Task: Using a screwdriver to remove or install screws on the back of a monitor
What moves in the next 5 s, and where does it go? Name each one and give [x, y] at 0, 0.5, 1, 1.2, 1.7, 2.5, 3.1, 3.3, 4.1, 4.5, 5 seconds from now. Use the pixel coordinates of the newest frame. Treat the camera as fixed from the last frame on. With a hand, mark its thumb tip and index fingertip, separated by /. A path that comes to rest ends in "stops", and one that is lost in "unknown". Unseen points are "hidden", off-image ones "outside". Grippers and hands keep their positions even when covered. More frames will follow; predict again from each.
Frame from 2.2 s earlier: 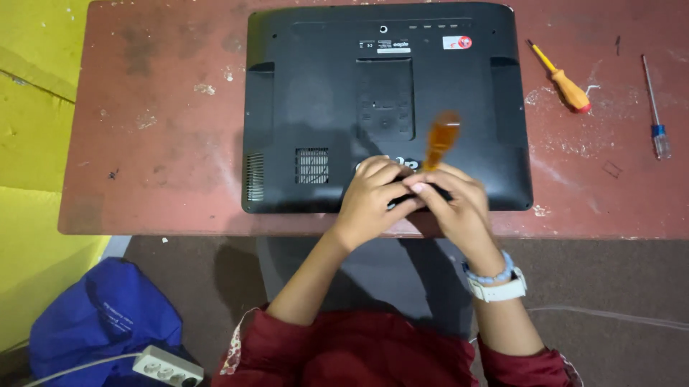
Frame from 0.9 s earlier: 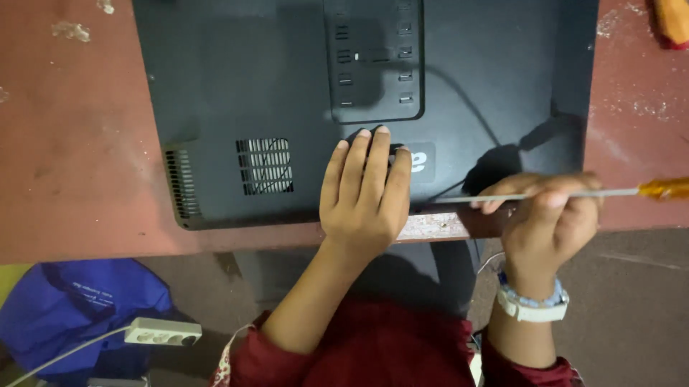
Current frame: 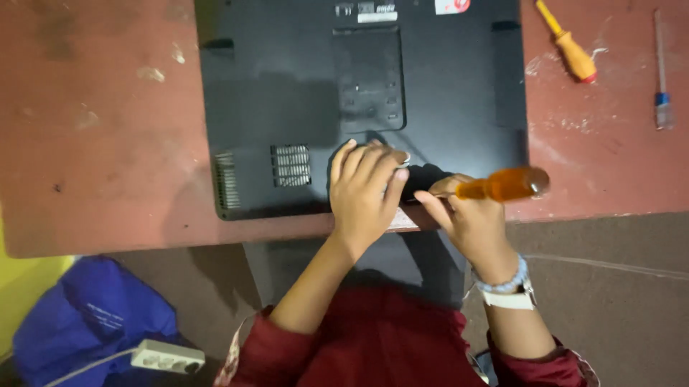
long screwdriver with translucent orange handle: [484, 188] [454, 199] [480, 189] [466, 183] [452, 193] [521, 232] hidden hidden [476, 260] [452, 255] [385, 274]
small dark screw: hidden hidden hidden hidden hidden hidden hidden hidden [307, 206] [296, 210] [274, 214]
left hand: [405, 167]/[405, 157] [490, 243]/[511, 182] [456, 221]/[459, 205] [453, 211]/[450, 199] [445, 212]/[438, 207] [69, 219]/[47, 203] [67, 190]/[67, 191] [80, 184]/[82, 187] [294, 198]/[310, 210] [282, 202]/[299, 215] [261, 208]/[277, 218]
right hand: [414, 194]/[433, 195] [440, 213]/[435, 204] [431, 202]/[434, 188] [426, 200]/[431, 196] [412, 202]/[424, 199] [455, 205]/[440, 218] [595, 191]/[565, 198] [648, 180]/[615, 173] [363, 241]/[354, 242] [346, 238]/[339, 239] [285, 255]/[292, 248]

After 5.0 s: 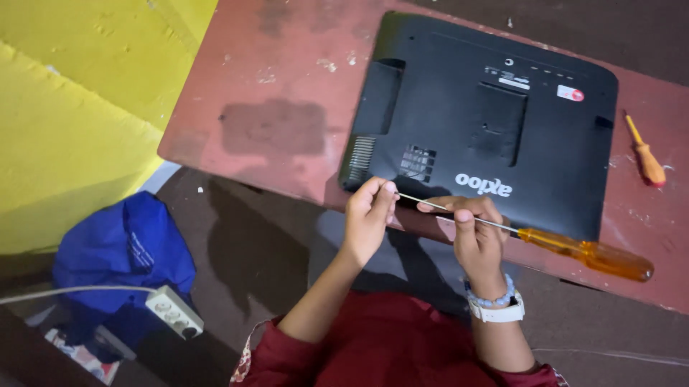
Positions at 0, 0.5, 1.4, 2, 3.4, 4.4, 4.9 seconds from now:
long screwdriver with translucent orange handle: [538, 238] [527, 224] [391, 147] [396, 148] [404, 152] [387, 148] [385, 150]
small dark screw: [397, 193] [389, 205] hidden hidden hidden hidden hidden
left hand: [389, 185]/[398, 197] [386, 193]/[390, 203] [309, 156]/[315, 153] [332, 183]/[330, 169] [347, 184]/[342, 180] [339, 181]/[339, 178] [346, 186]/[344, 181]
right hand: [459, 204]/[445, 209] [442, 201]/[434, 210] [346, 170]/[358, 172] [348, 168]/[361, 172] [351, 170]/[362, 172] [344, 171]/[360, 172] [344, 173]/[360, 172]

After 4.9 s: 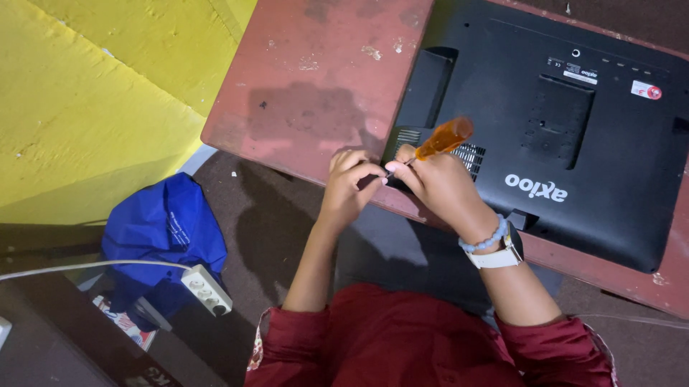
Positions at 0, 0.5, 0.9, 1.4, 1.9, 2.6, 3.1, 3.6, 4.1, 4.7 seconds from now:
long screwdriver with translucent orange handle: [433, 146] [417, 131] [408, 130] [395, 132] [404, 146] [497, 161] outside [661, 187] outside outside
black Axioo monitor: [554, 129] [554, 129] [554, 129] [554, 129] [554, 129] [554, 129] [547, 125] [511, 138] [522, 147] [496, 157]
left hand: [386, 180]/[384, 176] [390, 177]/[387, 171] [393, 174]/[388, 170] [393, 174]/[388, 171] [391, 179]/[386, 178] [374, 175]/[374, 163] [444, 151]/[430, 118] [424, 202]/[398, 175] [438, 230]/[412, 183] [439, 234]/[414, 189]
right hand: [389, 168]/[405, 168] [381, 170]/[392, 157] [382, 158]/[395, 157] [391, 156]/[391, 156] [384, 160]/[395, 174] [436, 154]/[445, 164] outside/[688, 222] [652, 217]/[640, 213] outside outside

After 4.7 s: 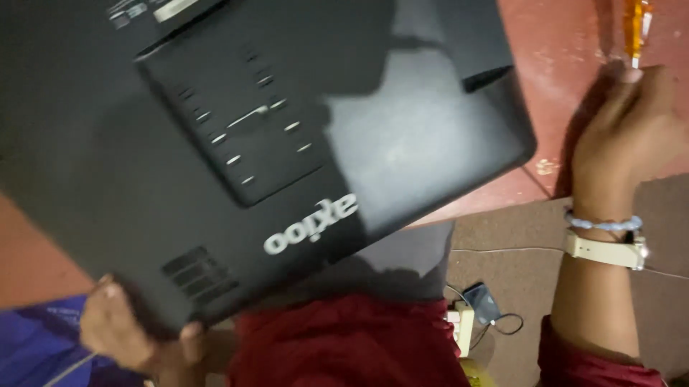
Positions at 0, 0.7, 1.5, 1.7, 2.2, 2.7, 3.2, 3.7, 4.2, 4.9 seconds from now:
long screwdriver with translucent orange handle: [635, 43] [631, 21] outside outside [374, 134] [403, 227] outside outside outside [509, 149]
black Axioo monitor: [253, 113] [252, 102] [225, 170] [194, 200] [210, 196] [257, 150] [262, 70] [269, 18] [261, 14] [214, 66]
left hand: [190, 330]/[115, 287] [193, 320]/[116, 286] [276, 320]/[236, 298] outside/[315, 375] [216, 272]/[202, 280] outside [47, 92]/outside outside outside outside
right hand: [634, 68]/[628, 95] [631, 64]/[629, 87] [465, 36]/[479, 53] outside [361, 204]/[428, 146] [365, 277]/[436, 243] [497, 16]/outside outside outside [677, 129]/outside

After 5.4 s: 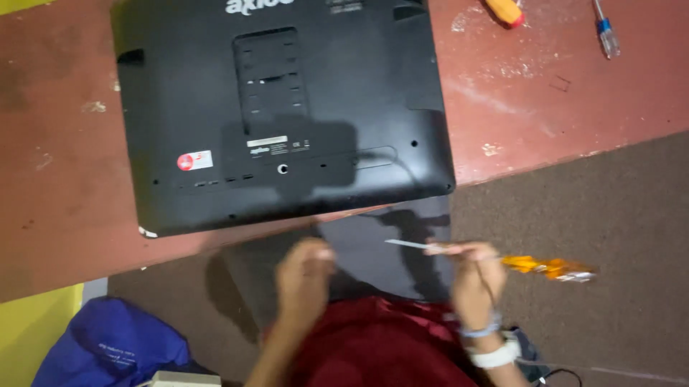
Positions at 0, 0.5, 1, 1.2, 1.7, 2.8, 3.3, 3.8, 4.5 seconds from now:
long screwdriver with translucent orange handle: [517, 263] [543, 269] [511, 266] [503, 260] [511, 260] outside [620, 141] [562, 138] [568, 162]
small dark screw: hidden [382, 229] [370, 235] [365, 229] [369, 222] [514, 200] hidden hidden hidden
left hand: [311, 250]/[322, 258] [371, 224]/[374, 237] [363, 233]/[368, 243] [354, 225]/[362, 236] [361, 218]/[365, 229] [512, 195]/[512, 199] [481, 187]/[477, 175] [469, 186]/[461, 180] [463, 189]/[458, 183]
right hand: [476, 260]/[457, 254] [502, 261]/[468, 252] [473, 258]/[447, 253] [468, 253]/[443, 248] [472, 252]/[447, 247] [688, 183]/[615, 194] [533, 157]/[535, 180] [498, 158]/[496, 169] [497, 175]/[490, 173]

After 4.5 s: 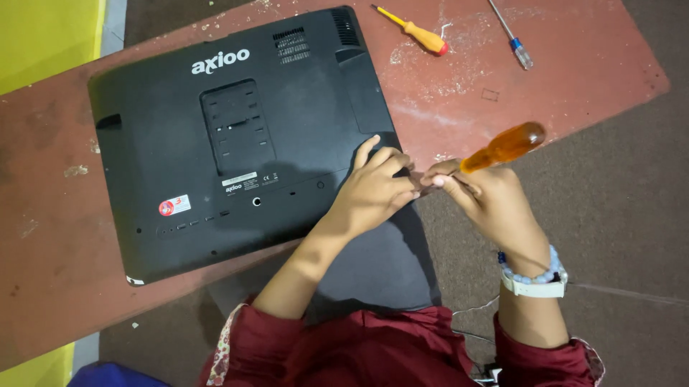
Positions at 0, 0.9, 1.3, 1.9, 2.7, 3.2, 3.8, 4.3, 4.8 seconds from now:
long screwdriver with translucent orange handle: [484, 158] [467, 164] [461, 161] [442, 162] [474, 146] [470, 137] [465, 125] [487, 200] [458, 211]
left hand: [417, 195]/[413, 191] [417, 198]/[416, 190] [417, 198]/[416, 190] [387, 163]/[404, 141] [317, 182]/[328, 169] [18, 299]/[5, 293] [14, 292]/[19, 287] [317, 225]/[330, 242] [308, 223]/[318, 237]

